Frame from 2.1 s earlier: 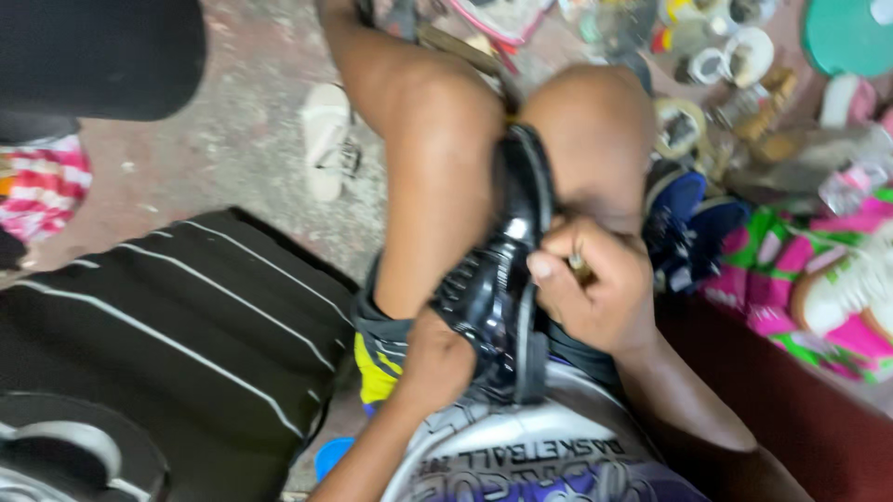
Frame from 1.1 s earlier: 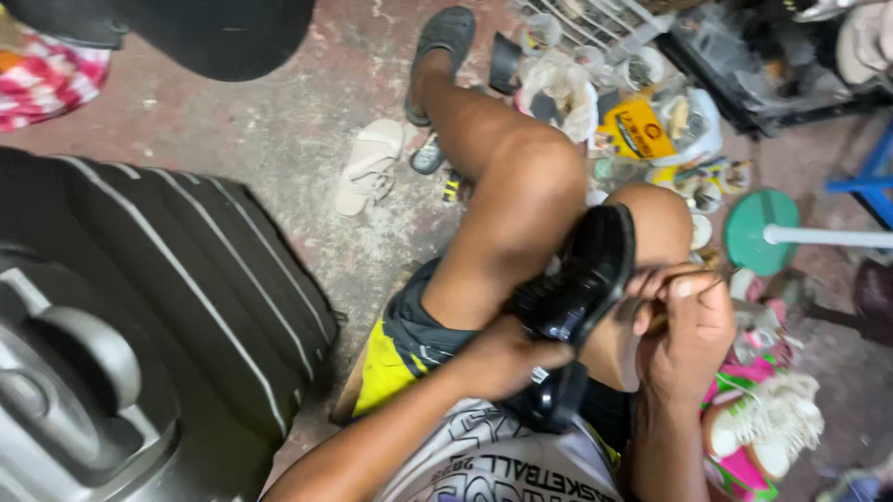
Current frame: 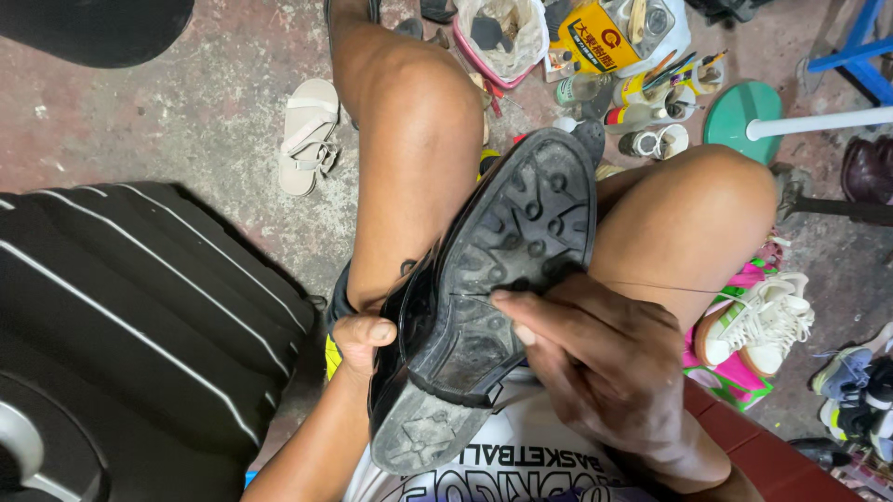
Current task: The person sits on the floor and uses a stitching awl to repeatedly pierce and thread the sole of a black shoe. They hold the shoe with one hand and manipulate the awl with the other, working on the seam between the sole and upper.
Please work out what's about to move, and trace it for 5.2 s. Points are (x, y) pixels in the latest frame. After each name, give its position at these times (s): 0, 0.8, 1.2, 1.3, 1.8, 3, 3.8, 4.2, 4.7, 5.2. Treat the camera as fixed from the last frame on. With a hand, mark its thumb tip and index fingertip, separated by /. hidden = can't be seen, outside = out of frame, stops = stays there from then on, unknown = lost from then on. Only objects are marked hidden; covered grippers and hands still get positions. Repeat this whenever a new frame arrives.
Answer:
black leather dress shoe: (481, 293) (472, 283) (465, 269) (470, 266) (486, 247) (500, 260) (516, 257) (504, 262) (472, 270) (478, 265)
stitching awl: (488, 294) (486, 278) (509, 256) (521, 254) (544, 242) (573, 255) (598, 266) (599, 271) (555, 257) (552, 253)
thin black thread: (663, 287) (653, 266) (652, 246) (636, 241) (577, 224) hidden (430, 297) (600, 233) (377, 293) (388, 291)
left hand: (381, 334)/(437, 265) (397, 332)/(452, 266) (427, 321)/(448, 264) (443, 320)/(456, 266) (496, 309)/(493, 278) (411, 319)/(420, 324) (410, 309)/(407, 305) (429, 330)/(431, 340) (453, 310)/(463, 280) (466, 292)/(475, 268)
right hand: (531, 323)/(513, 295) (522, 303)/(503, 269) (551, 290)/(526, 254) (565, 284)/(541, 249) (573, 258)/(552, 235) (557, 262)/(562, 253) (573, 264)/(580, 263) (579, 267)/(569, 257) (570, 267)/(553, 255) (569, 269)/(553, 256)

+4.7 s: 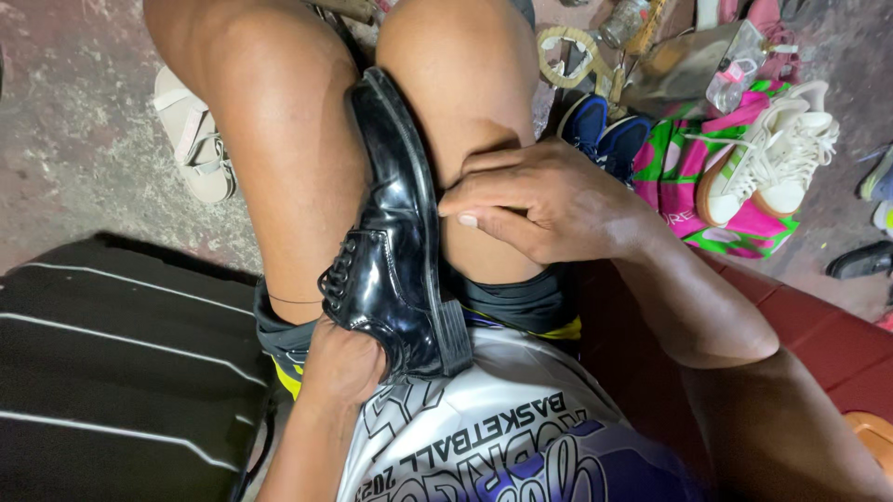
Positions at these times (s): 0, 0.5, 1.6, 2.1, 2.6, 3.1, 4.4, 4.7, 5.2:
black leather dress shoe: (393, 237) (392, 233) (394, 231) (399, 209) (409, 205) (410, 206) (402, 210) (392, 198) (389, 201)
stitching awl: (449, 209) (445, 206) (482, 194) (502, 232) (489, 210) (504, 185) (460, 247) (551, 239) hidden
thin black thread: (293, 300) (294, 299) (480, 176) (475, 185) (472, 197) (466, 174) (469, 222) (479, 242) (482, 183)
left hand: (385, 287)/(389, 250) (384, 270)/(392, 235) (375, 311)/(379, 286) (438, 286)/(407, 252) (429, 246)/(425, 224) (363, 260)/(352, 209) (436, 254)/(384, 155) (474, 280)/(457, 172) (476, 285)/(423, 152)
right hand: (470, 215)/(447, 207) (470, 219)/(447, 208) (479, 206)/(528, 196) (495, 241)/(548, 231) (483, 229)/(496, 212) (499, 184)/(508, 175) (440, 257)/(440, 196) (491, 251)/(494, 237) (705, 84)/(705, 75)

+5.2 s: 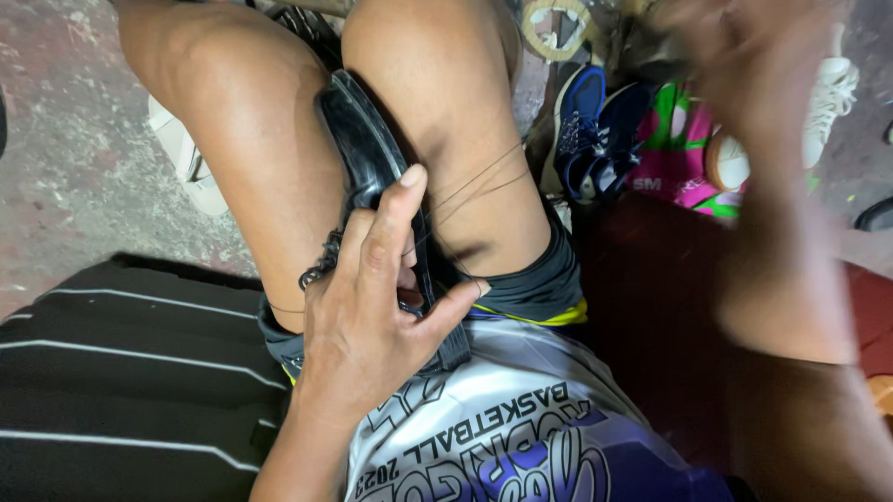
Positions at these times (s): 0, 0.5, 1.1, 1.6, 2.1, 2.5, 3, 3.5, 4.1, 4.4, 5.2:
black leather dress shoe: (380, 216) (390, 219) (389, 243) (390, 241) (386, 241) (382, 246) (389, 241) (389, 241) (370, 251) (383, 239) (388, 251)
stitching awl: hidden hidden (576, 197) (493, 217) (493, 210) (486, 226) (513, 224) (500, 209) (525, 234) (461, 222) (431, 240)
thin black thread: (477, 184) (481, 186) (487, 206) (465, 190) (460, 188) (445, 207) (471, 186) (475, 175) (456, 198) (514, 163) hidden
left hand: (476, 291)/(403, 169) (480, 295)/(398, 168) (339, 333)/(305, 288) (281, 390)/(278, 437) (369, 350)/(353, 314) (371, 311)/(379, 288) (220, 382)/(245, 416) (287, 383)/(281, 374) (366, 310)/(380, 302) (377, 312)/(366, 315) (412, 288)/(421, 279)
right hand: (714, 50)/(713, 40) (784, 41)/outside (578, 199)/(554, 131) (428, 255)/(454, 168) (429, 250)/(446, 160) (438, 268)/(447, 157) (479, 260)/(479, 153) (472, 233)/(465, 138) (499, 283)/(485, 177) (453, 253)/(464, 224) (407, 230)/(442, 238)

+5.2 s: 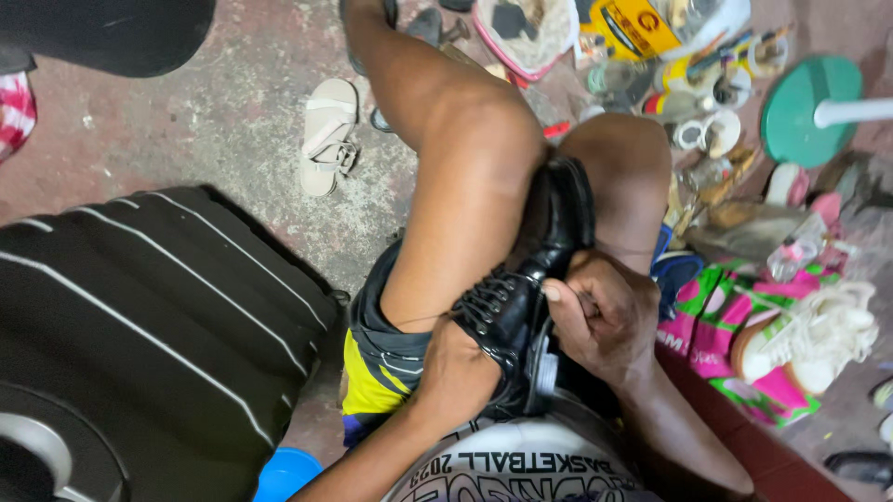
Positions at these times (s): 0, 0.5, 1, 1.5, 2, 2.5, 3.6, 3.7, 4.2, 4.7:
black leather dress shoe: (527, 286) (534, 289) (501, 276) (494, 302) (499, 314) (502, 295) (515, 250) (514, 250) (520, 274) (549, 282)
stitching awl: (565, 293) (611, 284) (707, 259) (795, 301) (517, 302) (537, 287) (560, 251) (561, 249) (601, 270) (642, 288)
thin black thread: hidden hidden (597, 248) (634, 287) (713, 304) (726, 292) (408, 302) (408, 302) (435, 307) (462, 312)
left hand: (514, 324)/(521, 320) (503, 344)/(521, 322) (491, 303)/(503, 270) (405, 312)/(441, 240) (413, 330)/(466, 272) (435, 333)/(476, 273) (516, 317)/(517, 300) (517, 315)/(516, 294) (447, 337)/(462, 334) (457, 312)/(444, 305)
right hand: (548, 276)/(574, 294) (588, 260)/(598, 284) (709, 244)/(683, 251) (772, 295)/(766, 273) (551, 325)/(534, 297) (577, 321)/(556, 287) (584, 263)/(566, 245) (576, 259)/(564, 244) (584, 272)/(587, 259) (617, 288)/(619, 282)

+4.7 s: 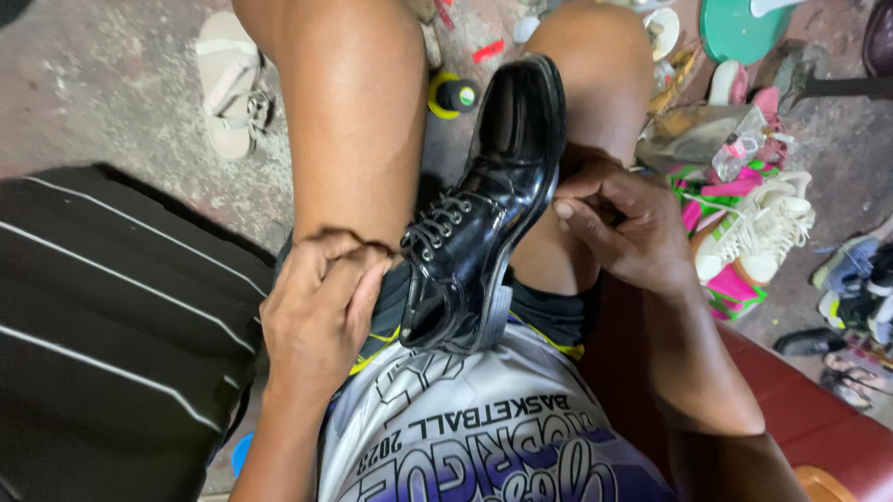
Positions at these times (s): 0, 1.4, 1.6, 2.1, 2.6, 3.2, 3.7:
black leather dress shoe: (488, 212) (463, 216) (446, 223) (435, 216) (447, 215) stops
stitching awl: (586, 204) (600, 218) (600, 227) (526, 197) (526, 194) (525, 192) (527, 202)
thin black thread: (396, 258) (570, 164) (560, 167) hidden hidden hidden (559, 161)
left hand: (389, 258)/(372, 251) (384, 314)/(393, 309) (403, 308)/(409, 316) (430, 225)/(448, 207) (447, 223)/(462, 196) (448, 224)/(464, 198) (440, 245)/(458, 240)
right hand: (561, 208)/(562, 201) (562, 219)/(549, 205) (561, 226)/(544, 213) (547, 206)/(531, 187) (549, 204)/(530, 190) (543, 204)/(526, 185) (517, 218)/(544, 197)

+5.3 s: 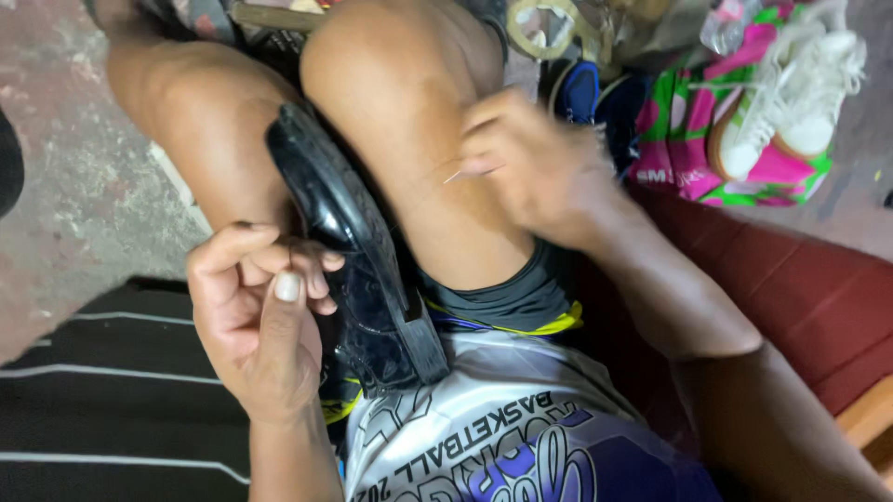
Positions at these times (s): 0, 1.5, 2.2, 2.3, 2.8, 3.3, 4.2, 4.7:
black leather dress shoe: (356, 248) (343, 225) (350, 256) (350, 256) (350, 256) (337, 259) (343, 254) (356, 262)
stitching awl: (458, 174) hidden (524, 198) (562, 164) (520, 163) (454, 194) (497, 169) (405, 235)
thin black thread: (421, 192) (430, 204) (423, 211) (429, 219) (431, 199) (429, 187) (421, 200) hidden
left hand: (290, 265)/(266, 241) (469, 291)/(335, 182) (331, 322)/(268, 288) (287, 364)/(239, 326) (289, 347)/(291, 357) (292, 373)/(291, 402) (299, 370)/(315, 381) (366, 337)/(364, 360)

